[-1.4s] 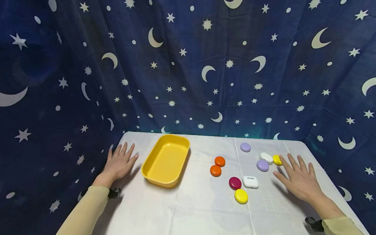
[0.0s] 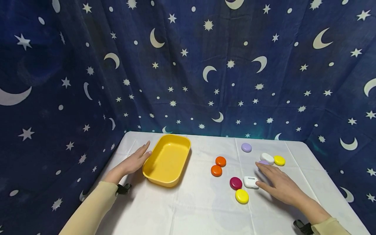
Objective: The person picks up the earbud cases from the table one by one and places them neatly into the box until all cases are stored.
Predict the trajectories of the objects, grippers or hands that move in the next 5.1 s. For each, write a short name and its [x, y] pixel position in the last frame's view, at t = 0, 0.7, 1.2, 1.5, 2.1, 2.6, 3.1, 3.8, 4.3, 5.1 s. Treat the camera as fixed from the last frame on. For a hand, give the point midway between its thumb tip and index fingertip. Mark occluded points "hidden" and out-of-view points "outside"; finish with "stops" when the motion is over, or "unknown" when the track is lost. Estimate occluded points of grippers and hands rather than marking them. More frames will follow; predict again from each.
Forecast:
yellow plastic box: [167, 160] [167, 160] [167, 160] [169, 161] [176, 167] [185, 170] stops
white rectangular earbud case: [251, 182] [251, 182] [251, 182] [251, 182] [251, 182] [251, 182] [251, 181] [251, 182] [251, 176] [231, 159]
left hand: [150, 147] [153, 148] [153, 150] [155, 152] [161, 159] [168, 163] stops
right hand: [258, 175] [255, 183] [254, 183] [254, 183] [254, 183] [254, 184] [254, 185] [253, 185] [254, 178] [234, 162]

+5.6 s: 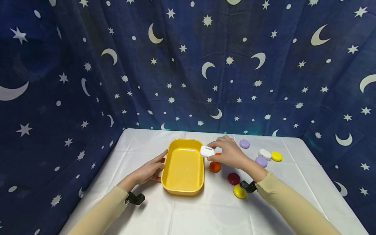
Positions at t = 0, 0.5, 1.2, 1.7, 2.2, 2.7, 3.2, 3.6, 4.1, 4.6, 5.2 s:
white rectangular earbud case: [207, 151] [195, 157] [191, 169] stops
right hand: [209, 155] [196, 159] [192, 167] [199, 160] [219, 156] [236, 167] [243, 182] [242, 191] [242, 194] stops

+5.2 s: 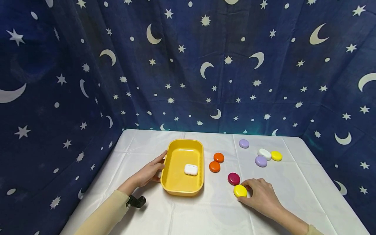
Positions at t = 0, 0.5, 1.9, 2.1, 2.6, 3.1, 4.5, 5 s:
round yellow earbud case: [240, 191] [241, 182] [193, 154] [188, 156] [180, 164] [179, 168] [174, 172] [174, 172]
right hand: [242, 195] [242, 185] [194, 156] [188, 158] [182, 167] [180, 167] [215, 152] [226, 160]

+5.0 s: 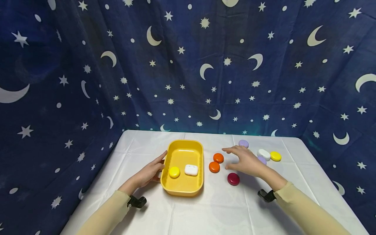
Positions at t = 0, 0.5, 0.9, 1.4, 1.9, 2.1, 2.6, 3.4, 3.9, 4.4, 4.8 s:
round magenta earbud case: [233, 179] [233, 179] [233, 179] [233, 178] [233, 178] [233, 178] [232, 170] [209, 155] [192, 155] [184, 157] [181, 162]
right hand: [226, 160] [231, 172] [233, 179] [234, 180] [234, 180] [234, 181] [233, 172] [209, 157] [192, 157] [184, 159] [181, 164]

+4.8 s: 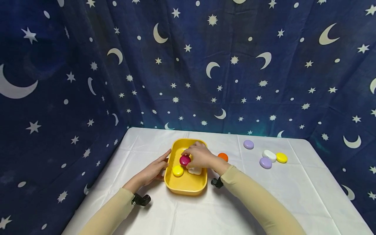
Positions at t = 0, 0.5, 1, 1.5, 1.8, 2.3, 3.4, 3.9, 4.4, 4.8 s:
right hand: [185, 163] [186, 160] [192, 155] [212, 149] [224, 149] [229, 152] [225, 158] stops

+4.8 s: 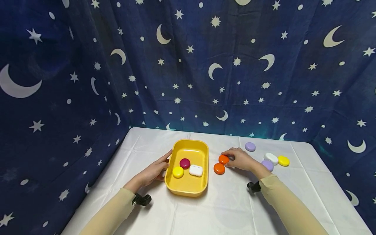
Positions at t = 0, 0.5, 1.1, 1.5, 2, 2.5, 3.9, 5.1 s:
round orange earbud case: [224, 159] [225, 153] [210, 150] [201, 154] [199, 157] [199, 158] [194, 155] [194, 155]
right hand: [225, 161] [227, 153] [211, 152] [203, 155] [201, 158] [202, 156] [218, 152] [221, 169]

